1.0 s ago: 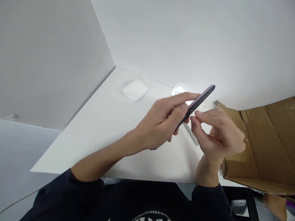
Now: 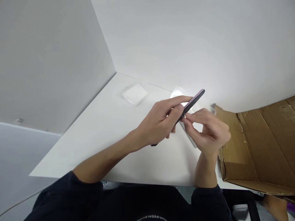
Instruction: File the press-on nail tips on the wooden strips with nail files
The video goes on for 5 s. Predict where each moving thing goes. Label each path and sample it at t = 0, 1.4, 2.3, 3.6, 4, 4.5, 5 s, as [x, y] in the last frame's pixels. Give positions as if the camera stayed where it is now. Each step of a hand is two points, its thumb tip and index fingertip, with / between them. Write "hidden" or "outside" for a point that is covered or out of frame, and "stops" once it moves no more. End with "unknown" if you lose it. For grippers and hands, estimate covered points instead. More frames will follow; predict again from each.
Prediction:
right hand: [184, 118]/[184, 118] [184, 118]/[185, 118] [185, 116]/[187, 118] [185, 113]/[189, 115] [184, 115]/[189, 116] [183, 115]/[188, 116] [185, 115]/[186, 117]

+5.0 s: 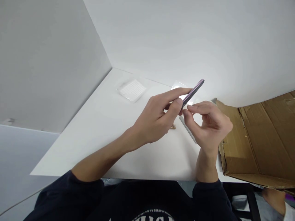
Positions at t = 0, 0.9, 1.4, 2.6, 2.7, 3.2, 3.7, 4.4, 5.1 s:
clear press-on nail tip: [185, 107] [185, 108] [185, 108] [192, 109] [192, 109] [188, 106] [184, 108] stops
left hand: [180, 99]/[197, 95] [180, 98]/[198, 93] [182, 97]/[198, 96] [195, 106]/[196, 94] [197, 106]/[197, 95] [184, 88]/[198, 91] [184, 91]/[198, 94] stops
right hand: [185, 111]/[186, 113] [183, 111]/[187, 114] [183, 113]/[186, 114] [193, 113]/[196, 111] [193, 114]/[196, 111] [188, 110]/[189, 110] [183, 113]/[183, 112] stops

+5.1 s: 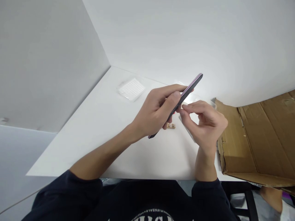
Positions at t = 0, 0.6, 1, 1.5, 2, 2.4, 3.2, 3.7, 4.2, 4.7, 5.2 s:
clear press-on nail tip: [181, 107] [181, 106] [183, 105] [183, 105] [184, 104] [185, 105] [182, 104] [187, 103] [185, 104] stops
left hand: [184, 91]/[195, 94] [185, 94]/[194, 95] [181, 85]/[194, 93] [180, 86]/[195, 92] [183, 88]/[196, 96] [182, 89]/[196, 97] [186, 94]/[195, 97] [182, 86]/[195, 94] [183, 88]/[194, 95] stops
right hand: [181, 111]/[183, 112] [181, 111]/[179, 112] [183, 108]/[183, 108] [182, 110]/[184, 110] [183, 109]/[186, 108] [184, 110]/[186, 109] [184, 110]/[180, 108] [187, 107]/[188, 106] [186, 108]/[186, 107] stops

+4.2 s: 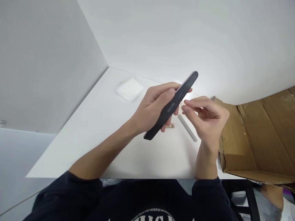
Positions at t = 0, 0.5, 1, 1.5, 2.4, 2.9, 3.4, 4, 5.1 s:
clear press-on nail tip: [183, 103] [182, 103] [183, 103] [179, 103] [180, 101] [181, 102] [181, 102] [192, 96] [194, 96]
left hand: [180, 86]/[192, 93] [180, 87]/[192, 93] [180, 87]/[193, 94] [181, 92]/[192, 96] [180, 84]/[192, 92] [178, 85]/[191, 92] [180, 87]/[192, 93] [178, 85]/[191, 94] [178, 84]/[190, 95]
right hand: [184, 107]/[184, 106] [183, 107]/[183, 107] [184, 108]/[184, 108] [182, 108]/[180, 110] [182, 106]/[181, 106] [182, 106]/[182, 106] [182, 106]/[182, 108] [191, 101]/[194, 99] [194, 100]/[195, 99]

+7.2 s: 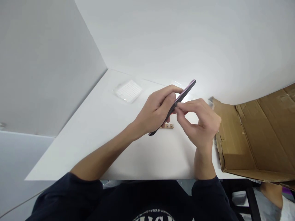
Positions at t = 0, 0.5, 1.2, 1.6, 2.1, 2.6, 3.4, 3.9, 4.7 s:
black nail file: [174, 107] [173, 109] [172, 110] [172, 105] [172, 106] [183, 106] [175, 103] stops
clear press-on nail tip: [176, 106] [176, 106] [175, 112] [195, 102] [195, 101] [195, 98] [182, 107] [180, 104] [176, 106]
left hand: [181, 93]/[187, 99] [183, 92]/[188, 100] [182, 93]/[188, 100] [178, 84]/[190, 101] [180, 84]/[193, 103] [186, 101]/[194, 103] [178, 88]/[187, 94] stops
right hand: [179, 108]/[174, 113] [179, 109]/[174, 110] [181, 113]/[177, 115] [195, 105]/[199, 103] [193, 105]/[197, 104] [195, 100]/[195, 99] [183, 110]/[184, 111] [181, 109]/[180, 110] [178, 108]/[179, 110]

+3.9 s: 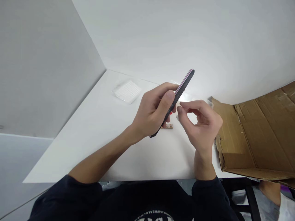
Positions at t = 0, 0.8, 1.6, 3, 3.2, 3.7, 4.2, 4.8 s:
clear press-on nail tip: [178, 104] [175, 107] [191, 98] [178, 106] [179, 103] [178, 104] [187, 100] [186, 100]
right hand: [180, 109]/[179, 110] [177, 109]/[177, 111] [191, 101]/[192, 102] [178, 109]/[177, 113] [180, 107]/[177, 112] [179, 108]/[177, 113] [189, 103]/[186, 106] [189, 101]/[186, 105]

